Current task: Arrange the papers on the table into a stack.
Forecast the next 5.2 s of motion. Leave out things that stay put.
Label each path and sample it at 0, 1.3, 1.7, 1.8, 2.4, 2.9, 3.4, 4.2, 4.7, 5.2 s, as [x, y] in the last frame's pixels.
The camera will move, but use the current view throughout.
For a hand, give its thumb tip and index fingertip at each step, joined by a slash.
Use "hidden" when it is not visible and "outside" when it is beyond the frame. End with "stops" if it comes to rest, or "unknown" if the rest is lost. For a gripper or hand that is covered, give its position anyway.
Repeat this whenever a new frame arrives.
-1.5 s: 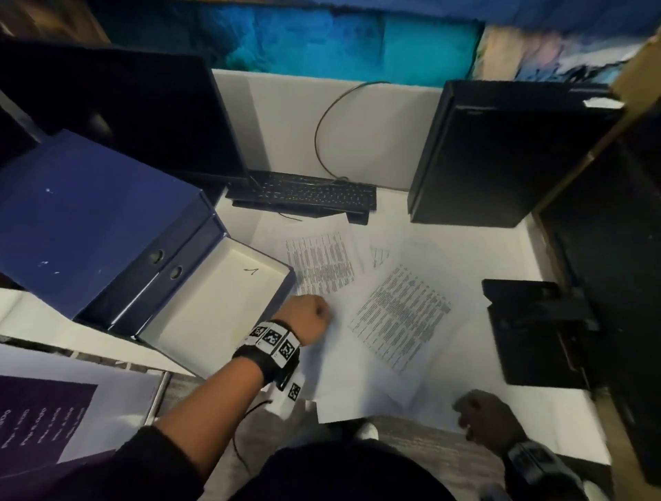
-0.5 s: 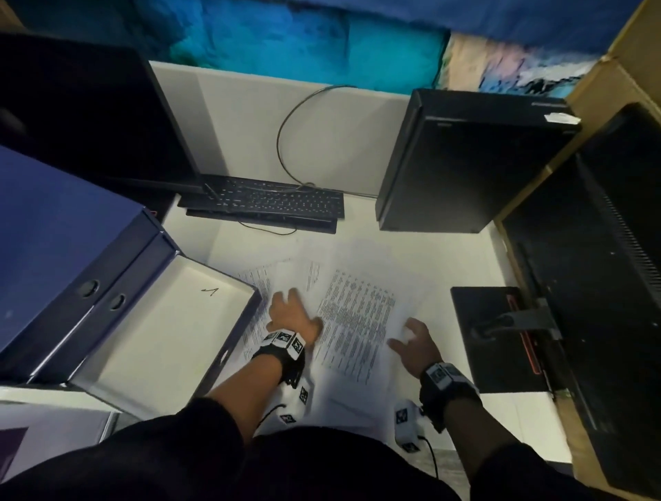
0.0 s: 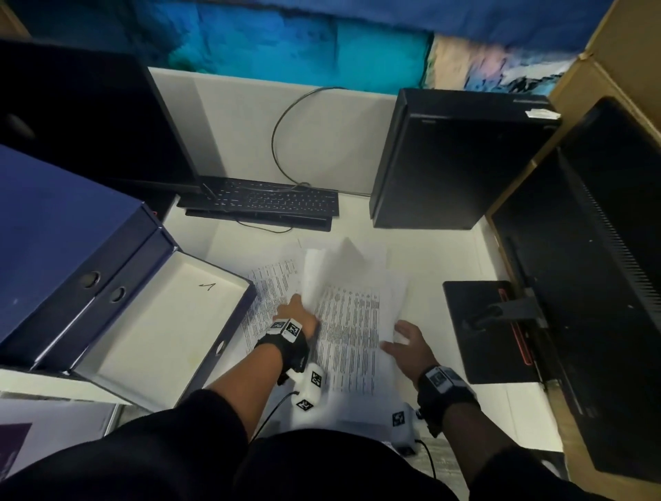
stack of printed white papers: [346, 336] [370, 341] [370, 340] [368, 341] [352, 296] [362, 273] [384, 214] [420, 308] [388, 341] [354, 232]
left hand: [308, 319]/[304, 306] [300, 331]/[265, 301] [306, 340]/[286, 315] [309, 339]/[291, 321] [243, 213]/[248, 207] [295, 258]/[295, 253] [323, 238]/[315, 229] [300, 317]/[270, 307] [312, 317]/[306, 302] [314, 203]/[284, 171]
right hand: [382, 343]/[398, 324] [417, 361]/[418, 352] [414, 360]/[414, 353] [414, 359]/[414, 352] [429, 357]/[430, 348] [413, 292]/[406, 266] [411, 260]/[420, 244] [457, 319]/[462, 314] [428, 351]/[451, 350] [413, 277]/[420, 270]

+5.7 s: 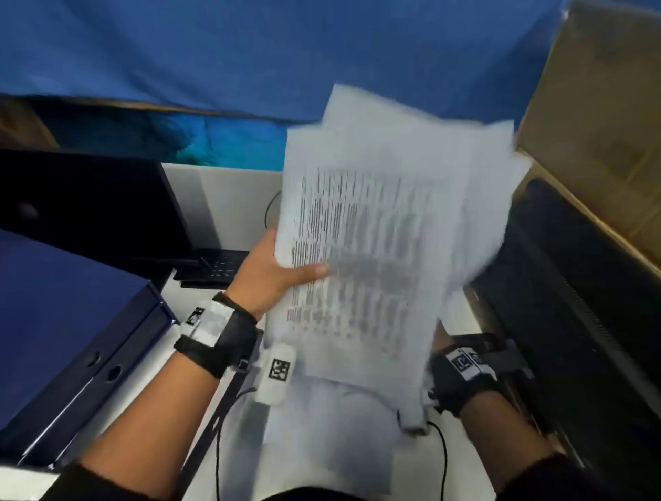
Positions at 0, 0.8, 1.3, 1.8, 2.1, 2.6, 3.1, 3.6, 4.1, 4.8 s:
stack of printed white papers: [377, 258] [339, 344] [340, 324] [348, 284] [346, 303] [343, 301] [349, 308] [341, 306] [345, 309] [350, 291]
left hand: [327, 276]/[319, 234] [286, 323]/[283, 307] [297, 304]/[291, 300] [307, 297]/[297, 276] [301, 311]/[300, 286] [301, 303]/[306, 280] [316, 287]/[298, 260] [295, 253]/[299, 251] [306, 302]/[300, 269] [309, 275]/[302, 253]
right hand: [401, 317]/[397, 317] [399, 340]/[398, 325] [385, 324]/[381, 311] [385, 315]/[387, 302] [394, 323]/[395, 299] [390, 313]/[399, 285] [390, 325]/[405, 286] [401, 265]/[401, 272] [384, 321]/[400, 292] [389, 295]/[402, 276]

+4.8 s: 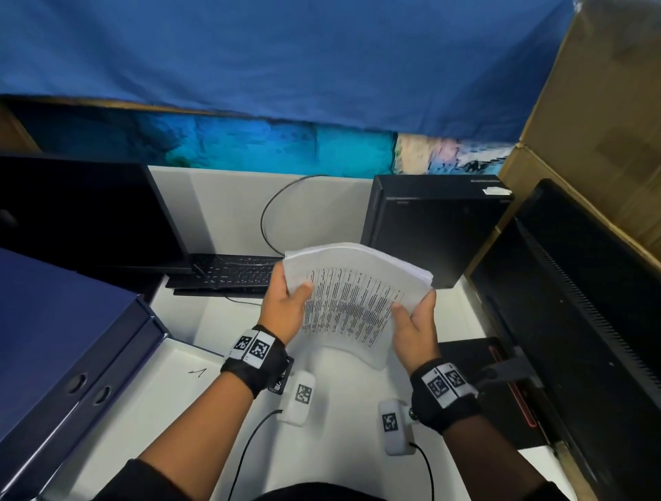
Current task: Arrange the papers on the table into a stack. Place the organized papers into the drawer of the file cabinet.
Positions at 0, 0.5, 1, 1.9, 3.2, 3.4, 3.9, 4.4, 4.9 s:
stack of printed white papers: [353, 303] [351, 311] [355, 312] [376, 313] [372, 339] [382, 347] [381, 340] [354, 290] [355, 305]
left hand: [310, 285]/[301, 262] [303, 261]/[303, 258] [303, 260]/[306, 264] [294, 289]/[301, 266] [305, 338]/[311, 329] [310, 336]/[313, 331] [321, 333]/[321, 329] [312, 267]/[296, 249] [313, 283]/[309, 273]
right hand: [394, 306]/[408, 286] [410, 270]/[412, 270] [393, 303]/[412, 281] [445, 318]/[486, 286] [392, 341]/[399, 305] [323, 366]/[314, 310] [362, 342]/[348, 315] [403, 277]/[404, 259] [394, 301]/[405, 285]

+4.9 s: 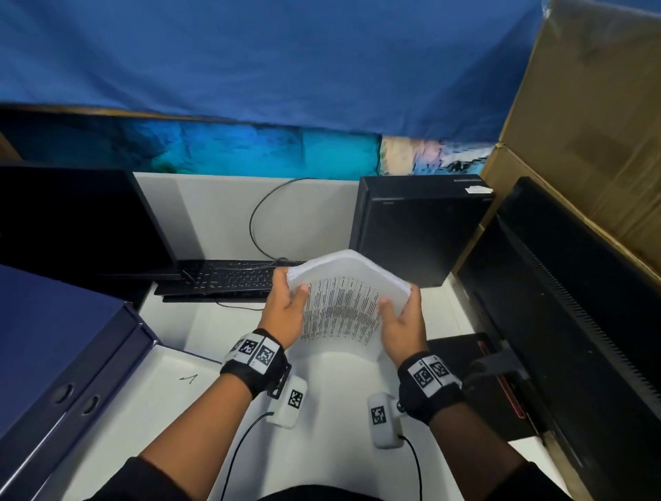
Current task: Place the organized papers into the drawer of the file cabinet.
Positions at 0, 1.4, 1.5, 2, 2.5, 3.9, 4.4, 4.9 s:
stack of printed white papers: [344, 305] [344, 308] [343, 310] [343, 311] [348, 289] [341, 298] [339, 310] [335, 308]
left hand: [302, 284]/[298, 274] [298, 264]/[289, 258] [306, 286]/[291, 267] [300, 294]/[292, 280] [299, 286]/[295, 272] [296, 274]/[296, 259] [297, 307]/[296, 282] [300, 318]/[297, 300]
right hand: [382, 300]/[392, 283] [388, 278]/[405, 267] [382, 300]/[402, 279] [384, 302]/[400, 288] [391, 288]/[404, 271] [388, 272]/[394, 262] [380, 308]/[387, 295] [369, 319]/[380, 302]

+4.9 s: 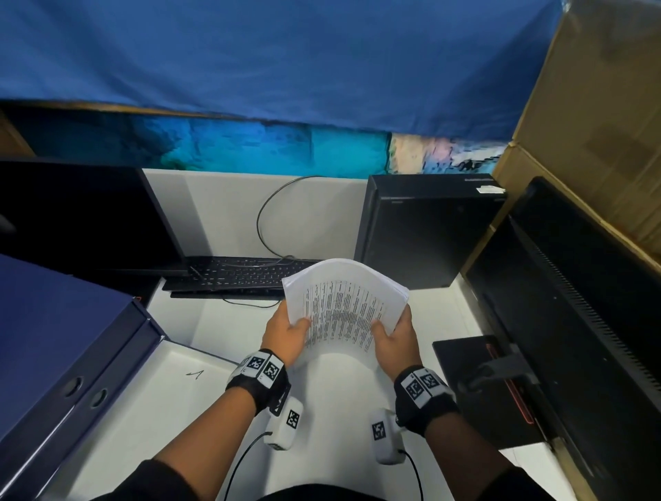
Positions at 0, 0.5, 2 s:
stack of printed white papers: [342, 308] [344, 303] [347, 277]
right hand: [375, 320]/[387, 303] [384, 307]/[393, 296] [387, 348]/[384, 320]

